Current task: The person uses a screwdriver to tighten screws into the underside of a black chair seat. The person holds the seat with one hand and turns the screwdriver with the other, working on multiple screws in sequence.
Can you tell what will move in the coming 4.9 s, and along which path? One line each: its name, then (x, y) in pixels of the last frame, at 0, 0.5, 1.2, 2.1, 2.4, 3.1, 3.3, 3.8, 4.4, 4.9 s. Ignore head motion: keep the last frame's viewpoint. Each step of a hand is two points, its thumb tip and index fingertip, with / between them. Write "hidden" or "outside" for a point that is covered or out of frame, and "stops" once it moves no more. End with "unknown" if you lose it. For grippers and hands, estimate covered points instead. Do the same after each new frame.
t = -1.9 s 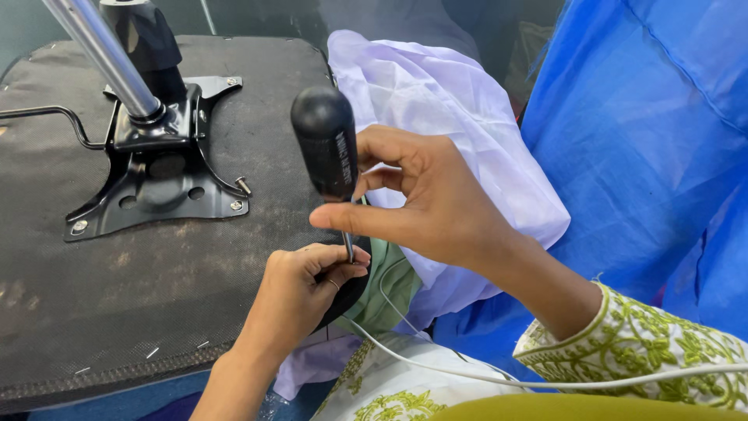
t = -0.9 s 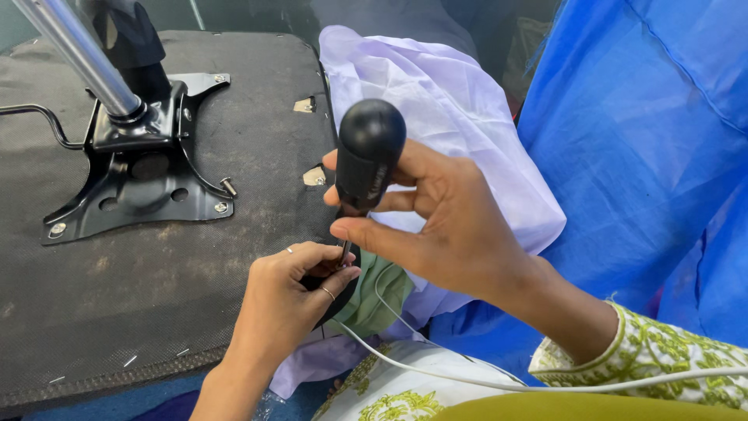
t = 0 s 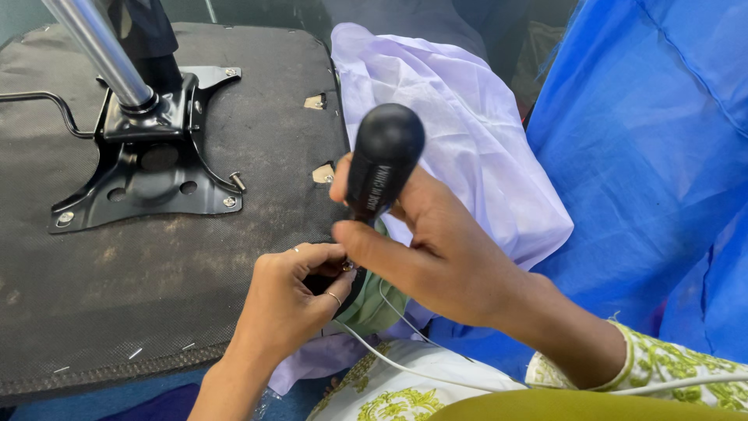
black-handled screwdriver: (376, 181) (359, 154) (384, 171) (377, 154) (402, 141) (337, 183) (347, 182) (344, 178) (383, 199) (403, 145)
left hand: (347, 277)/(350, 252) (349, 275)/(351, 255) (348, 276)/(351, 254) (347, 273)/(350, 256) (349, 276)/(351, 259) (358, 277)/(351, 261) (359, 281)/(353, 262) (356, 278)/(339, 271) (354, 273)/(353, 258) (346, 272)/(343, 257)
right hand: (345, 242)/(339, 201) (342, 222)/(320, 163) (355, 229)/(337, 167) (355, 218)/(339, 157) (377, 202)/(368, 136) (338, 244)/(324, 156) (345, 232)/(322, 175) (352, 238)/(328, 165) (365, 256)/(342, 179) (385, 207)/(384, 115)

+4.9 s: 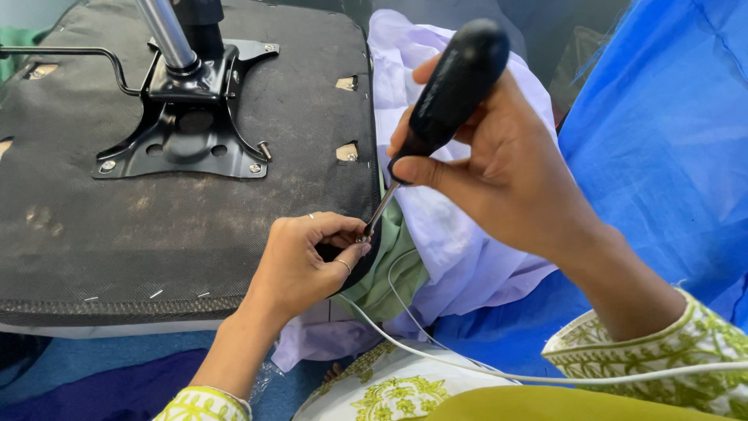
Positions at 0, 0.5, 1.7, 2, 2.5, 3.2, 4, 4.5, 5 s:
black-handled screwdriver: (436, 115) (405, 131) (431, 111) (396, 127) (398, 110) (399, 130) (391, 136) (507, 81) (439, 83)
long silver screw: (362, 239) (373, 240) (360, 235) (361, 237) (360, 240) (368, 245) (369, 243) (303, 187) (300, 177)
left hand: (363, 244)/(362, 230) (378, 246)/(371, 226) (367, 245)/(370, 223) (369, 246)/(369, 229) (371, 249)/(366, 233) (372, 249)/(370, 222) (377, 255)/(368, 235) (320, 188)/(314, 175) (322, 171)/(320, 134)
right hand: (410, 175)/(422, 82) (394, 194)/(383, 115) (404, 173)/(405, 97) (375, 192)/(387, 120) (368, 179)/(380, 131) (383, 187)/(379, 152) (372, 197)/(373, 155) (474, 102)/(503, 54) (413, 110)/(430, 67)

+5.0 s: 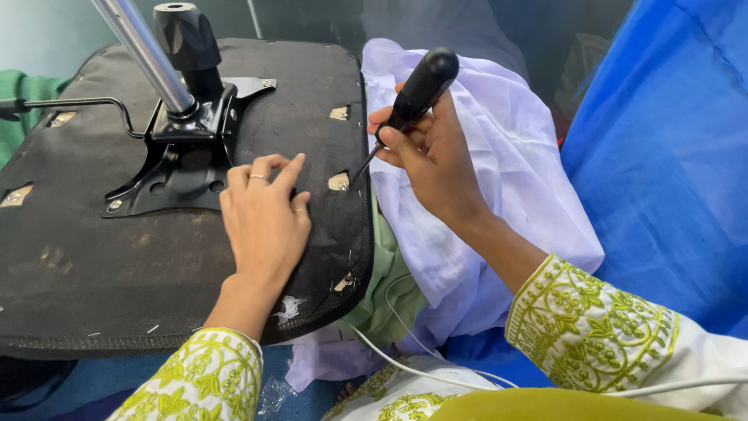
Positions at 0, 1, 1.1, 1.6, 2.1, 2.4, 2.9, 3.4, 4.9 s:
black-handled screwdriver: (409, 105) (340, 74) (350, 61) (324, 75) (345, 65) (355, 70) (341, 52) (355, 52) (352, 58)
long silver screw: (285, 202) (277, 188) stops
silver screw: (341, 184) (362, 164) (362, 164) (360, 160) (362, 163) (356, 165) (349, 162) (351, 160) (357, 156)
left hand: (306, 195)/(302, 159) (354, 159)/(360, 156) (352, 160)/(357, 158) (346, 160)/(355, 158) (348, 161)/(360, 154) (347, 163)/(355, 162) (345, 159)/(351, 159) stops
right hand: (384, 133)/(400, 90) (314, 89)/(319, 81) (333, 68)/(332, 63) (326, 103)/(324, 94) (306, 75)/(317, 67) (323, 73)/(349, 87) (337, 61)/(355, 70) (374, 76)/(372, 74) (319, 60)/(339, 71)

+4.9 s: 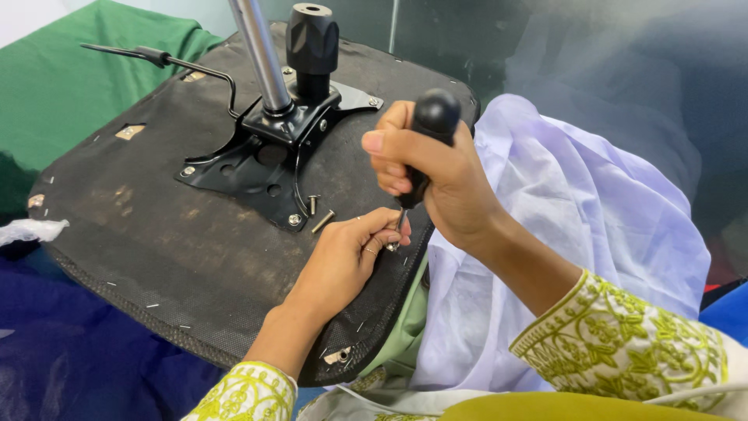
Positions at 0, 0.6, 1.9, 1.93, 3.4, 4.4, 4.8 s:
black-handled screwdriver: (423, 150) (406, 145) (415, 146) (416, 145) (406, 168) (430, 157) (417, 153)
left hand: (393, 232)/(400, 230) (398, 233)/(411, 215) (398, 229)/(401, 232) (397, 229)/(402, 231) (397, 243)/(396, 236) (394, 238)/(402, 219) (391, 240)/(397, 225)
right hand: (384, 142)/(405, 157) (412, 182)/(414, 167) (398, 194)/(399, 149) (400, 193)/(399, 147) (395, 217)/(395, 190) (404, 203)/(412, 154) (397, 201)/(399, 169)

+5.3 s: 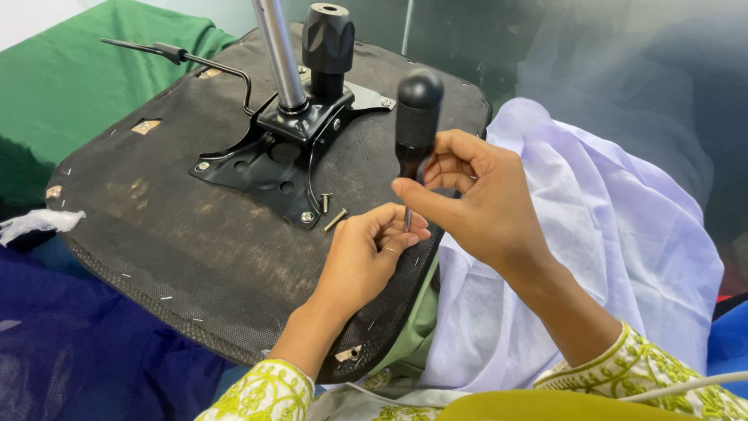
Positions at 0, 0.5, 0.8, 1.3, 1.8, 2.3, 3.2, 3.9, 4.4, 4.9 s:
black-handled screwdriver: (414, 140) (424, 152) (421, 149) (450, 134) (453, 144) (449, 137) (448, 143) (460, 143) (429, 157) (421, 142)
left hand: (412, 234)/(422, 226) (414, 240)/(416, 228) (417, 233)/(417, 210) (422, 234)/(417, 218) (412, 242)/(417, 218) (416, 246)/(415, 225) (419, 232)/(422, 209) (408, 241)/(420, 212) (416, 238)/(402, 235) (410, 227)/(414, 206)
right hand: (402, 189)/(406, 160) (402, 202)/(408, 166) (411, 199)/(409, 154) (426, 184)/(431, 141) (429, 192)/(433, 160) (419, 195)/(435, 133) (405, 178)/(420, 192) (428, 187)/(422, 164) (407, 208)/(420, 160) (405, 194)/(415, 163)

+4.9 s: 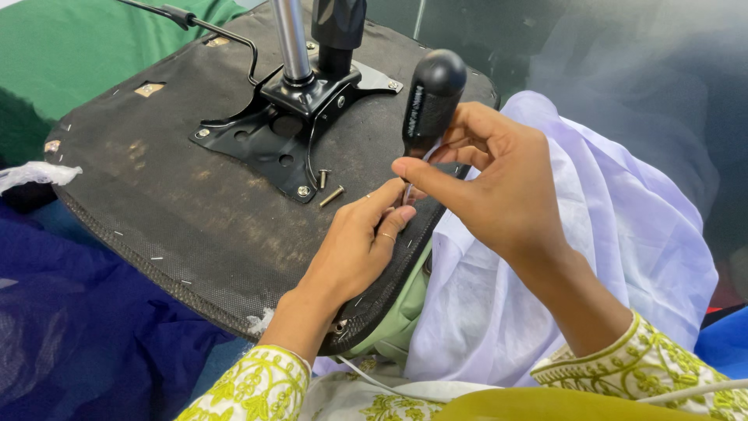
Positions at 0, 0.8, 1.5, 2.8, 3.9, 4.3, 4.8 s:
black-handled screwdriver: (424, 119) (439, 108) (449, 119) (452, 118) (462, 108) (464, 109) (455, 119)
left hand: (408, 209)/(414, 187) (413, 201)/(430, 199) (412, 206)/(421, 197) (414, 205)/(421, 186) (411, 212)/(417, 185) (416, 215)/(421, 186) (416, 211)/(422, 195)
right hand: (405, 172)/(416, 141) (426, 169)/(426, 118) (401, 165)/(424, 98) (423, 167)/(438, 84) (427, 158)/(443, 97) (431, 162)/(441, 121) (424, 172)/(430, 126)

